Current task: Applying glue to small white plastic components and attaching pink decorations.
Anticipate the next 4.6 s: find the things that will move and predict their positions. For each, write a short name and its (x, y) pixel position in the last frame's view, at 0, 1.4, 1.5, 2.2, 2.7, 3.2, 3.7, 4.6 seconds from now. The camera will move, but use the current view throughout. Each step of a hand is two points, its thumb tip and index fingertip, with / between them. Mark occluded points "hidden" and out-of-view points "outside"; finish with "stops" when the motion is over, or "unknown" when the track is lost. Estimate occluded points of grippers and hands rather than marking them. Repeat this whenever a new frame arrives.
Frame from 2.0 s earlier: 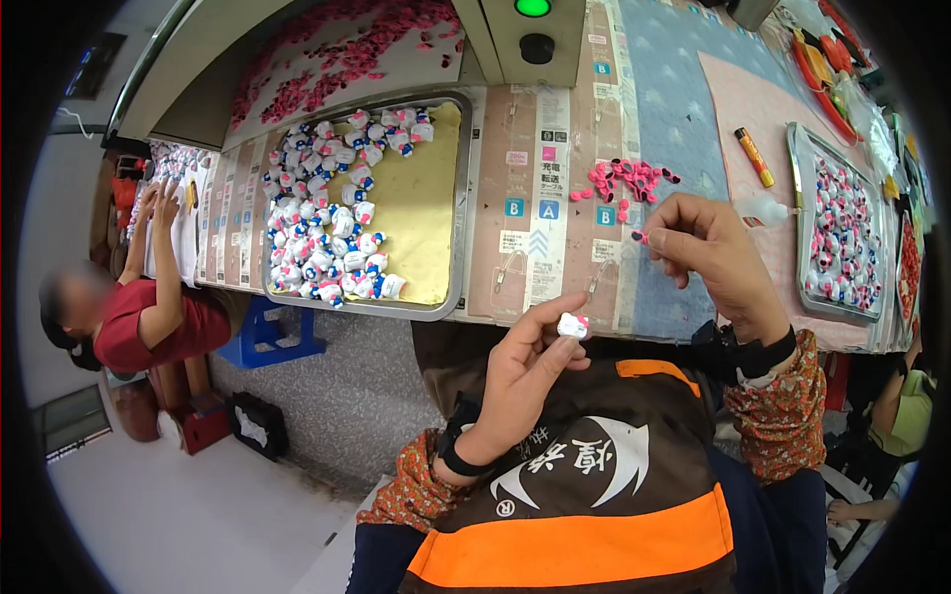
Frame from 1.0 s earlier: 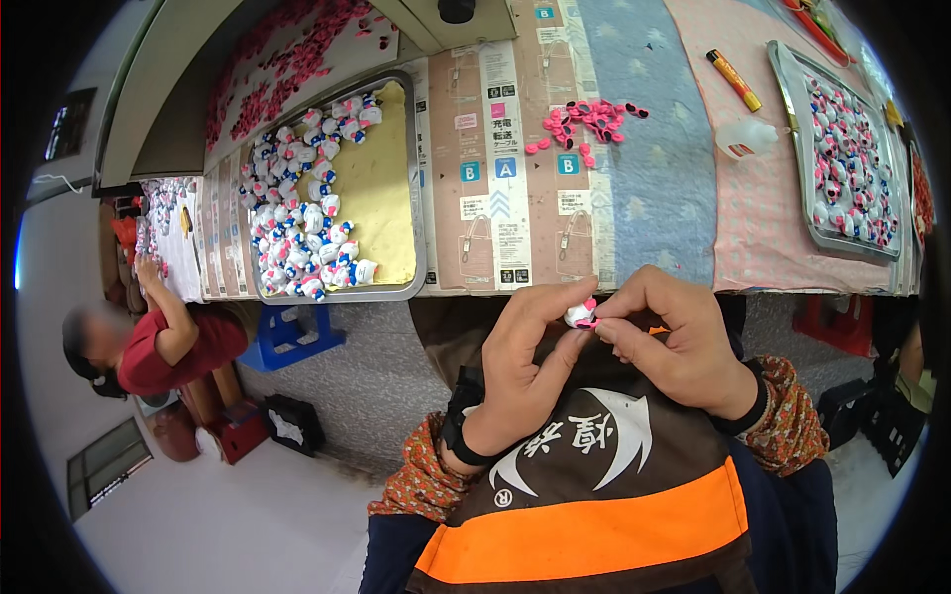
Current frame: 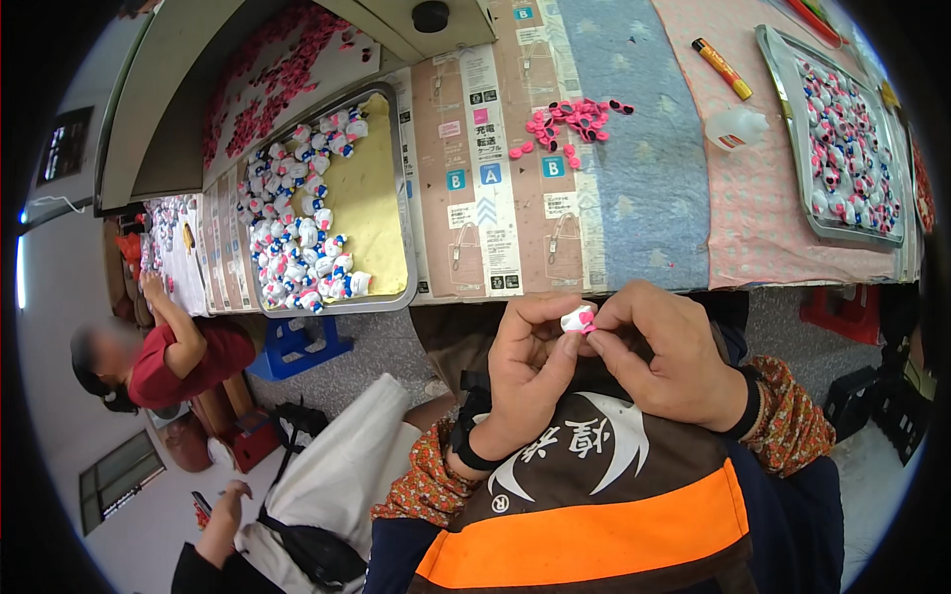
white cat figurine with pink bow: (578, 321) (582, 311) (582, 309) (589, 316) (604, 311) (595, 307) (588, 311) (582, 306)
left hand: (575, 337)/(569, 300) (575, 324)/(581, 291) (574, 323)/(581, 289) (579, 325)/(576, 303) (598, 323)/(595, 306) (586, 317)/(585, 302) (582, 319)/(581, 307) (569, 323)/(569, 297)
right hand: (600, 337)/(612, 324) (602, 319)/(605, 306) (602, 318)/(604, 305) (596, 326)/(606, 311) (611, 313)/(620, 301) (603, 310)/(612, 297) (599, 315)/(606, 299) (606, 307)/(599, 298)

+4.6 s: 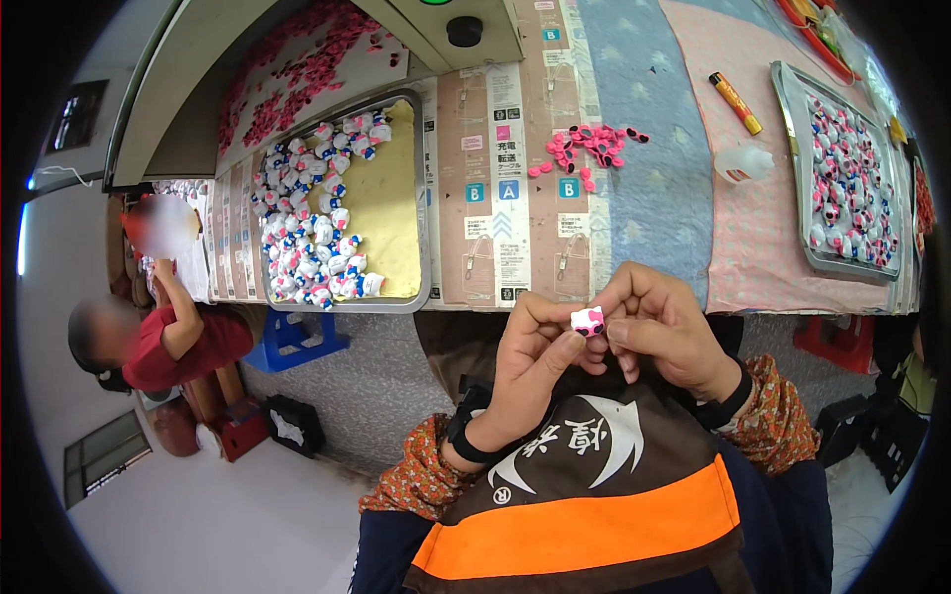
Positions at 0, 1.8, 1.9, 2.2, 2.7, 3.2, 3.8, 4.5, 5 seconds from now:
white cat figurine with pink bow: hidden hidden hidden (323, 242) (488, 283) (548, 300) (578, 316) stops
translucent glue bottle: (743, 165) (743, 165) (743, 165) (743, 165) (742, 166) (744, 214) (672, 376) (652, 373) (669, 371)
left hand: (573, 336)/(575, 312) (347, 250)/(341, 236) (358, 255)/(353, 236) (335, 248)/(319, 235) (477, 293)/(502, 262) (544, 310)/(551, 271) (586, 341)/(578, 294) (595, 344)/(581, 301) (591, 341)/(589, 301)
right hand: (609, 323)/(602, 314) (842, 206)/(849, 199) (841, 207)/(848, 191) (816, 199)/(821, 170) (747, 191)/(751, 149) (751, 215)/(745, 180) (656, 388)/(673, 353) (642, 383)/(653, 357) (653, 380)/(666, 350)

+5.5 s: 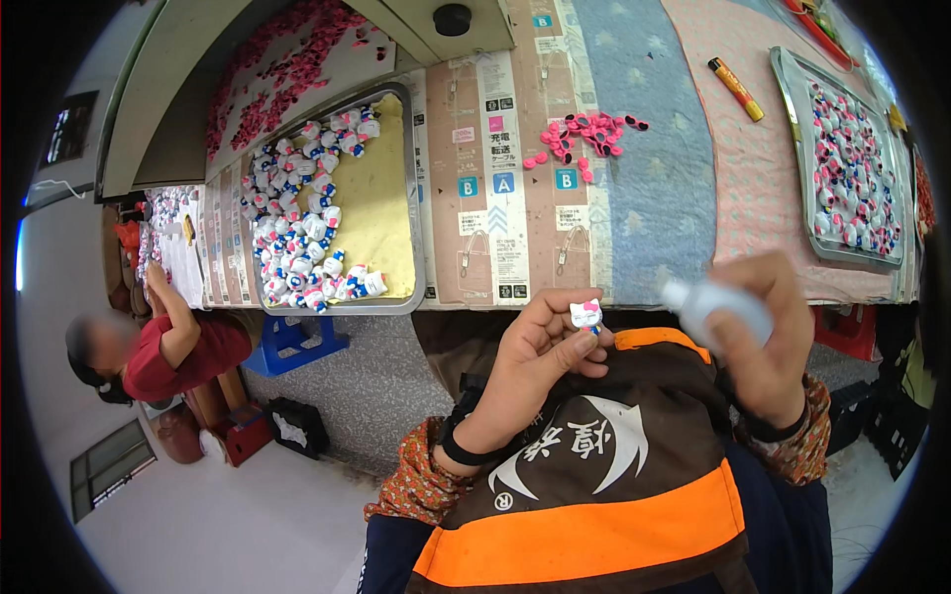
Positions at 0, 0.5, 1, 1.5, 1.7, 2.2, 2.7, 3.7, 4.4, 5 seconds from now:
white cat figurine with pink bow: (587, 315) (588, 314) (573, 296) (555, 301) (550, 293) (571, 293) (578, 298) (543, 308) (595, 299) (599, 315)
tiny pink sunglasses: hidden hidden hidden (589, 173) (598, 215) (611, 286) hidden hidden (632, 314) (603, 330)
translucent glue bottle: (719, 312) (744, 150) stops
left hand: (589, 334)/(592, 296) (585, 329)/(593, 290) (574, 315)/(578, 274) (555, 319)/(561, 275) (547, 312)/(554, 267) (567, 313)/(567, 273) (576, 317)/(573, 279) (541, 321)/(540, 290) (589, 321)/(586, 281) (597, 340)/(592, 293)
right hand: (697, 341)/(710, 297) (741, 159)/(743, 117) (680, 199)/(667, 165) (603, 176)/(594, 160) (603, 222)/(598, 214) (627, 286)/(614, 269) (660, 259)/(644, 238) (676, 261)/(675, 247) (650, 324)/(651, 309) (624, 335)/(631, 323)

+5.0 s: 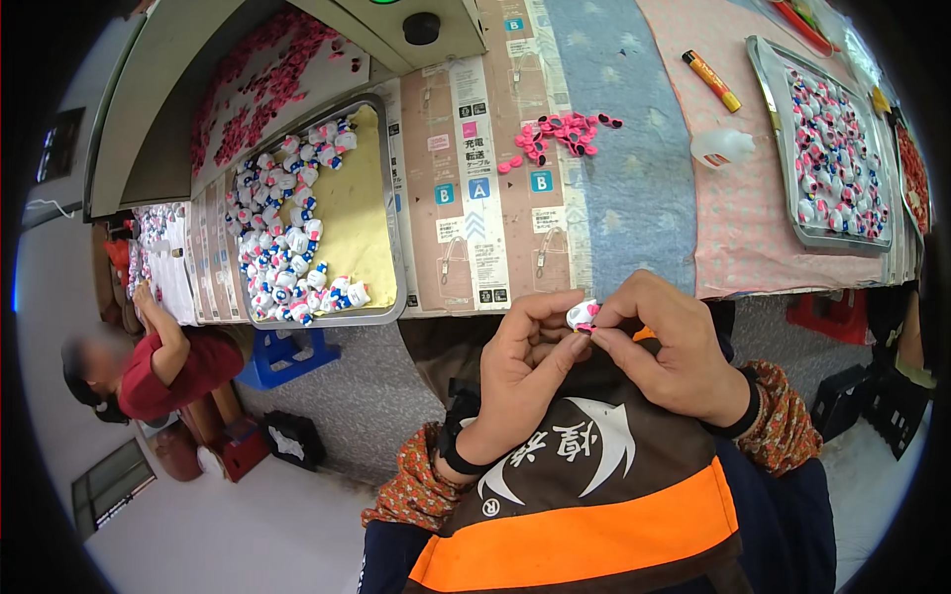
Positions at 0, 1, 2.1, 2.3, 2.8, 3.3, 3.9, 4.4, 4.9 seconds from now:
white cat figurine with pink bow: (582, 315) (586, 326) (588, 335) (590, 336) (579, 331) (586, 339) (587, 348) stops
left hand: (581, 340)/(574, 294) (578, 341)/(577, 306) (575, 344)/(587, 315) (577, 344)/(592, 316) (566, 338)/(579, 312) (583, 355)/(584, 320) (584, 362)/(578, 329) (586, 360)/(582, 328) (584, 361)/(575, 333)
right hand: (607, 334)/(614, 321) (613, 341)/(623, 329) (600, 347)/(622, 338) (602, 348)/(624, 343) (601, 349)/(612, 338) (606, 353)/(619, 337) (602, 358)/(623, 350) stops

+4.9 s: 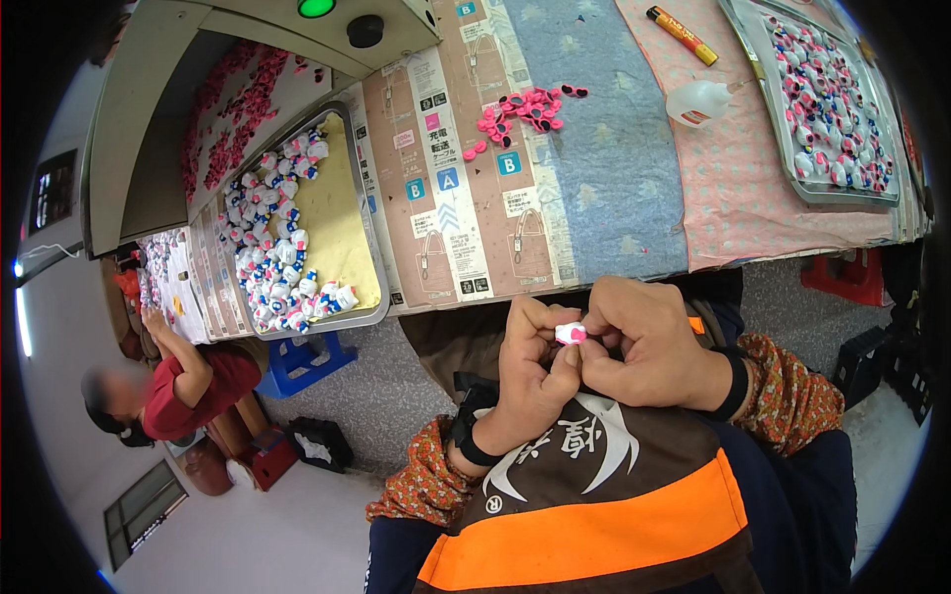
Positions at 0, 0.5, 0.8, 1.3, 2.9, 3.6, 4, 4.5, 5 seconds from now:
white cat figurine with pink bow: (571, 333) (568, 327) (572, 323) (574, 314) (728, 202) hidden hidden hidden hidden
white cat figurine with pink bow: hidden hidden hidden hidden hidden hidden (288, 248) (507, 270) (536, 299)
translucent glue bottle: (697, 101) (697, 101) (697, 101) (697, 101) (697, 101) (697, 101) (698, 102) (683, 216) (645, 362)
left hand: (574, 346)/(562, 318) (565, 340)/(566, 312) (553, 324)/(579, 302) (563, 330)/(563, 295) (518, 305)/(531, 285) (298, 260)/(289, 245) (300, 248)/(291, 239) (503, 289)/(509, 239) (546, 317)/(533, 280)
right hand: (594, 342)/(614, 333) (591, 338)/(609, 329) (594, 329)/(606, 322) (587, 329)/(596, 312) (732, 208)/(734, 193) (790, 127)/(791, 97) (700, 126)/(704, 78) (676, 241)/(665, 187) (632, 374)/(639, 335)

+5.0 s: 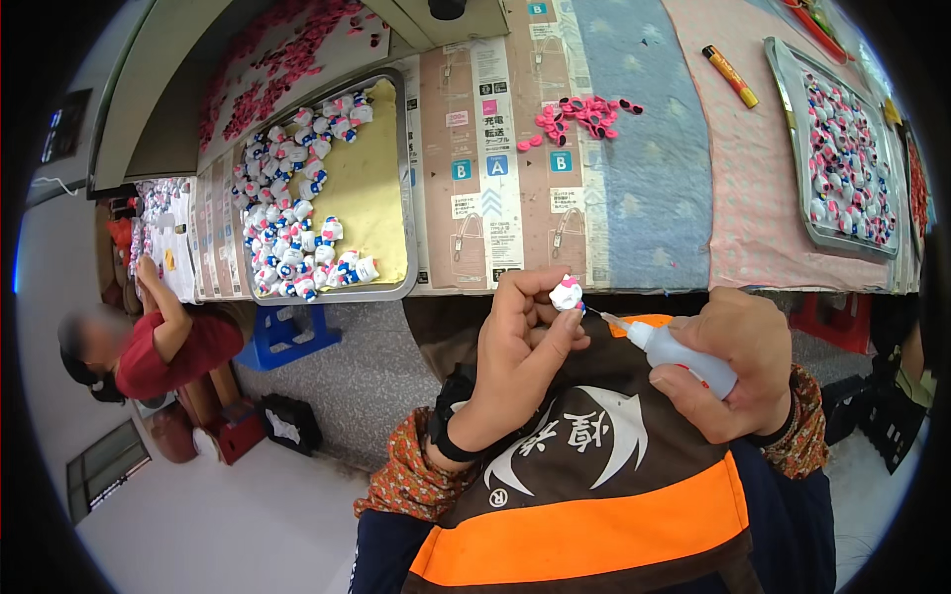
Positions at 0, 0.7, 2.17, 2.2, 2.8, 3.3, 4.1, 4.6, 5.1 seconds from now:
white cat figurine with pink bow: (566, 296) (576, 307) (576, 308) (573, 306) (571, 303) (565, 299) (557, 292) (576, 295) (587, 307)
translucent glue bottle: (684, 358) (655, 359) (740, 126) stops
left hand: (574, 314)/(565, 277) (581, 328)/(573, 290) (571, 316)/(582, 288) stops
right hand: (661, 373)/(678, 334) (641, 372)/(656, 345) (738, 134)/(741, 94) (739, 132)/(742, 94) (622, 135)/(603, 120) (639, 128)/(633, 120) (617, 166)/(625, 156) (602, 313)/(600, 304) (616, 323)/(624, 312)

